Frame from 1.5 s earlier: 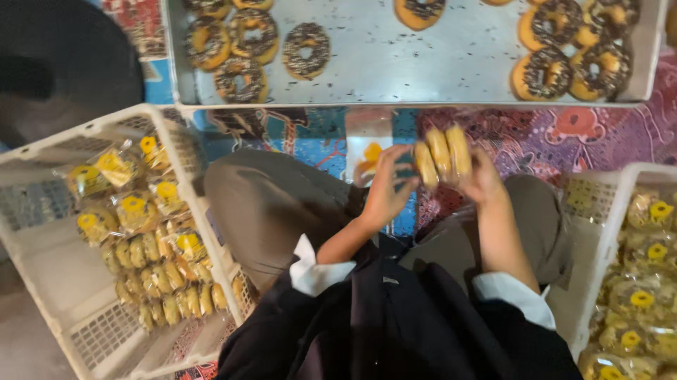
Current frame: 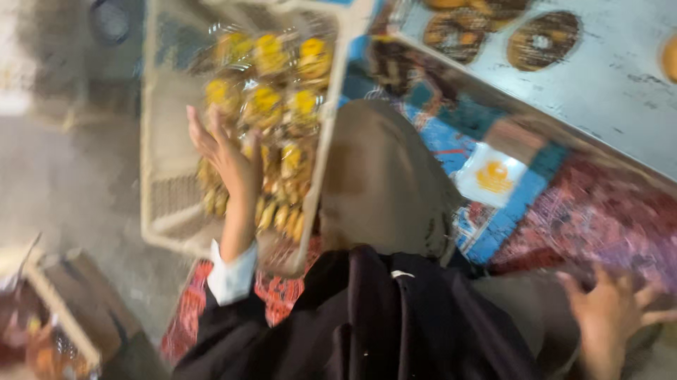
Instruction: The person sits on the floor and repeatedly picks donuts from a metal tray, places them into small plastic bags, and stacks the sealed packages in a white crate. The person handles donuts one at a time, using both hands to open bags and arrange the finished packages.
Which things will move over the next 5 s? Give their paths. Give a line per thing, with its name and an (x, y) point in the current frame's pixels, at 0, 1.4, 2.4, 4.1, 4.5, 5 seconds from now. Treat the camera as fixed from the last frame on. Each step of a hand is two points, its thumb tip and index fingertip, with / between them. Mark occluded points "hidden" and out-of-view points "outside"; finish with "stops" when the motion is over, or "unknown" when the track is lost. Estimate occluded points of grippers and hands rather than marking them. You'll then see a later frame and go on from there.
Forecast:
chocolate sprinkle donut: (671, 57) (665, 95) (515, 255) (351, 213) (209, 165) hidden
clear bag with yellow logo: (494, 172) (521, 123) (540, 263) (345, 219) (206, 168) hidden
clear bag with yellow logo: hidden (493, 167) (493, 167) (493, 167) (493, 167) (494, 182)
left hand: (261, 139)/(227, 117) (498, 96)/(534, 100) (542, 242)/(556, 241) (342, 231)/(331, 198) (205, 138)/(163, 123) (485, 193)/(503, 150)
right hand: (564, 262)/(575, 251) (646, 112)/outside (599, 273)/(596, 258) (363, 245)/(367, 215) (450, 239)/(455, 222) (515, 165)/(527, 152)

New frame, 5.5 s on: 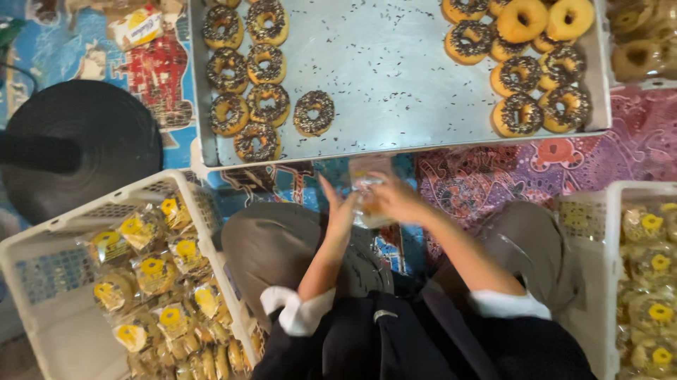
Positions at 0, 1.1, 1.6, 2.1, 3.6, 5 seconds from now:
chocolate sprinkle donut: (562, 65) (563, 69) (414, 219) (372, 213) (278, 288) (433, 185)
clear bag with yellow logo: (371, 199) (326, 207) (369, 195) (372, 199) (280, 286) (433, 185)
clear bag with yellow logo: hidden (374, 198) (374, 198) (374, 198) (374, 198) (327, 202)
left hand: (359, 190)/(324, 174) (321, 202)/(340, 197) (355, 195)/(372, 180) (378, 209)/(369, 195) (269, 308)/(265, 301) (312, 192)/(336, 186)
right hand: (364, 200)/(355, 186) (549, 89)/(612, 11) (411, 236)/(472, 188) (403, 238)/(417, 215) (301, 277)/(301, 277) (407, 147)/(427, 109)

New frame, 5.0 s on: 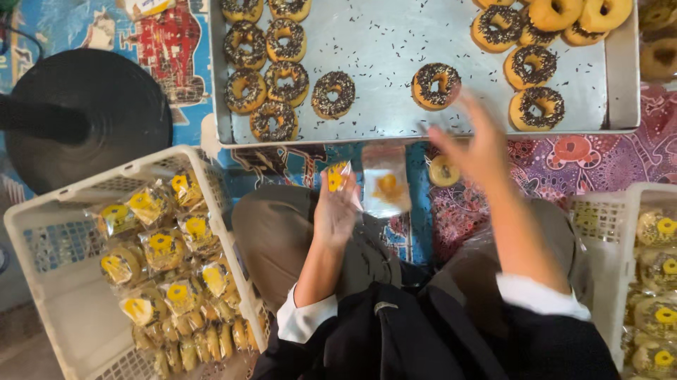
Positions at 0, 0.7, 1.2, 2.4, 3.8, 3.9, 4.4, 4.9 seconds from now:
chocolate sprinkle donut: (436, 85) (399, 202) (413, 230) hidden (453, 170) stops
chocolate sprinkle donut: (333, 95) (333, 95) (333, 95) (333, 95) (333, 95) (333, 95) (333, 95) (373, 171)
clear bag with yellow logo: (341, 185) (389, 190) (413, 228) hidden (453, 170) stops
clear bag with yellow logo: (386, 184) (386, 184) (386, 184) (386, 184) (386, 192) (390, 192) (336, 195) (304, 181)
left hand: (326, 174)/(350, 170) (381, 188)/(387, 179) (397, 215)/(388, 198) (396, 322)/(410, 297) (380, 201)/(369, 156) (378, 202)/(367, 156) (315, 183)/(340, 177) (274, 178)/(298, 156)
right hand: (429, 131)/(452, 92) (407, 221)/(457, 163) (429, 222)/(427, 212) (402, 317)/(392, 297) (374, 177)/(372, 164) (368, 173)/(368, 163) (371, 251)/(358, 234) (368, 192)/(404, 107)

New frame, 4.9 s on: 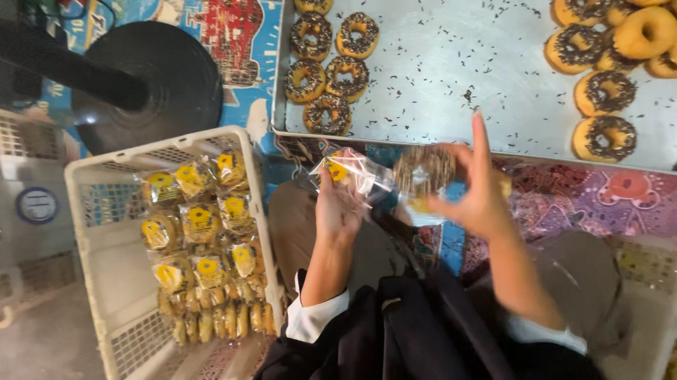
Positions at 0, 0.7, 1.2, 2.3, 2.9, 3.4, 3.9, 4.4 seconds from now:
chocolate sprinkle donut: (423, 174) (444, 215) (459, 305) (402, 252) (507, 191) stops
chocolate sprinkle donut: (346, 78) (346, 78) (346, 78) (346, 78) (346, 78) (346, 78) (390, 100) (420, 184)
clear bag with yellow logo: (351, 174) (447, 218) (463, 305) (402, 252) (507, 191) stops
clear bag with yellow logo: (421, 209) (421, 209) (421, 209) (421, 209) (429, 205) (345, 189) (340, 170) (417, 184)
left hand: (323, 167)/(349, 149) (432, 215)/(426, 197) (456, 288)/(459, 283) (387, 291)/(384, 270) (424, 211)/(414, 157) (326, 173)/(345, 166) (306, 168)/(326, 155) (424, 186)/(418, 170)
right hand: (416, 194)/(469, 114) (474, 248)/(488, 235) (507, 273)/(515, 269) (416, 254)/(419, 233) (416, 180)/(416, 166) (384, 205)/(370, 185) (385, 133)/(428, 43) (439, 218)/(505, 160)

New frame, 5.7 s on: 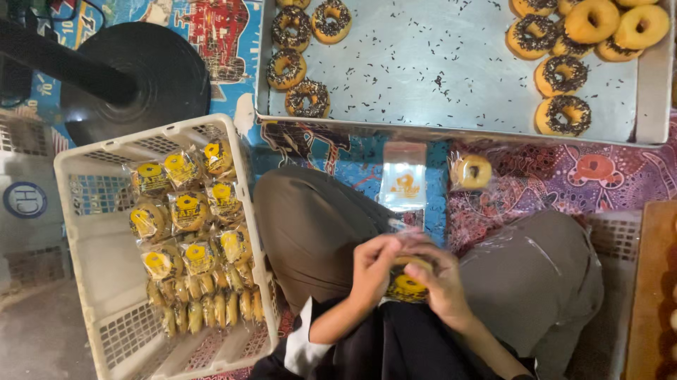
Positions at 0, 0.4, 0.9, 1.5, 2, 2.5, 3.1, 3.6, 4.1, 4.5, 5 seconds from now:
chocolate sprinkle donut: (469, 165) (469, 165) (469, 165) (469, 165) (469, 165) (467, 167) (333, 264) (198, 282) (207, 289) stops
chocolate sprinkle donut: (473, 172) (473, 172) (482, 175) (379, 261) hidden hidden hidden hidden hidden hidden hidden
chocolate sprinkle donut: (409, 274) (319, 237) (482, 172) (366, 265) (221, 293) (238, 281) (239, 273) stops
clear bag with yellow logo: (469, 165) (469, 165) (469, 165) (469, 165) (469, 165) (467, 167) (333, 264) (198, 282) (207, 289) stops
clear bag with yellow logo: (473, 172) (473, 172) (482, 175) (379, 261) hidden hidden hidden hidden hidden hidden hidden
clear bag with yellow logo: (409, 274) (319, 237) (482, 172) (363, 266) (220, 294) (238, 281) (239, 273) stops
clear bag with yellow logo: (403, 179) (403, 179) (403, 179) (403, 179) (403, 179) (403, 179) (403, 179) (403, 179) (406, 174) (410, 182) (301, 163)
left hand: (395, 233)/(413, 229) (307, 257)/(303, 250) (445, 204)/(439, 187) (342, 267)/(357, 245) (227, 299)/(212, 289) (246, 276)/(203, 267) (326, 260)/(327, 227) (202, 280)/(191, 270) (394, 180)/(382, 149) (395, 186)/(390, 141) (264, 152)/(283, 135)
right hand: (418, 258)/(405, 245) (338, 242)/(338, 243) (483, 175)/(498, 165) (381, 248)/(370, 252) (392, 248)/(383, 263) (458, 170)/(472, 164) (358, 286)/(347, 271) (377, 267)/(372, 242) (418, 169)/(413, 151) (395, 168)/(399, 164) (337, 110)/(320, 57)

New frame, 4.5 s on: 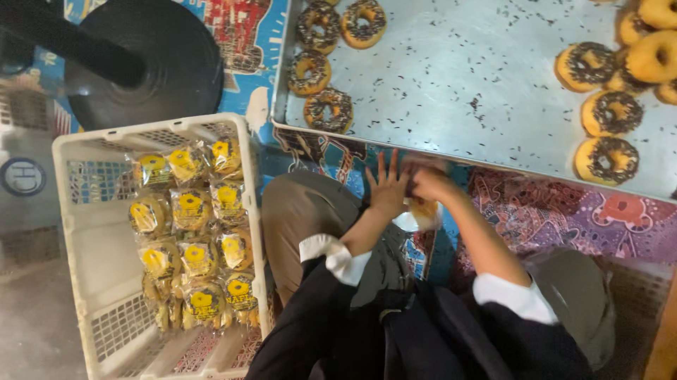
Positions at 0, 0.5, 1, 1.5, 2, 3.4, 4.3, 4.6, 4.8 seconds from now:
chocolate sprinkle donut: (328, 111) (328, 111) (396, 189) (425, 188) (451, 263) (427, 225) (479, 205) stops
chocolate sprinkle donut: (309, 73) (309, 73) (309, 73) (309, 73) (309, 73) (309, 73) (309, 73) (325, 85) (343, 124)
clear bag with yellow logo: (422, 204) (316, 180) (339, 168) (417, 180) (450, 253) (427, 225) (479, 205) stops
clear bag with yellow logo: hidden (424, 194) (424, 194) (424, 194) (424, 194) (424, 194) (371, 190) (302, 166) (306, 167)
left hand: (409, 210)/(409, 163) (278, 169)/(300, 153) (293, 161)/(320, 141) (420, 196)/(418, 178) (443, 238)/(454, 230) (379, 272)/(371, 239) (352, 179)/(368, 172) (263, 155)/(290, 141) (273, 160)/(297, 141)
right hand: (410, 191)/(415, 187) (365, 138)/(354, 81) (402, 210)/(452, 130) (428, 230)/(509, 184) (490, 249)/(485, 234) (439, 227)/(444, 216) (378, 245)/(372, 207) (320, 113)/(351, 28) (348, 155)/(397, 74)

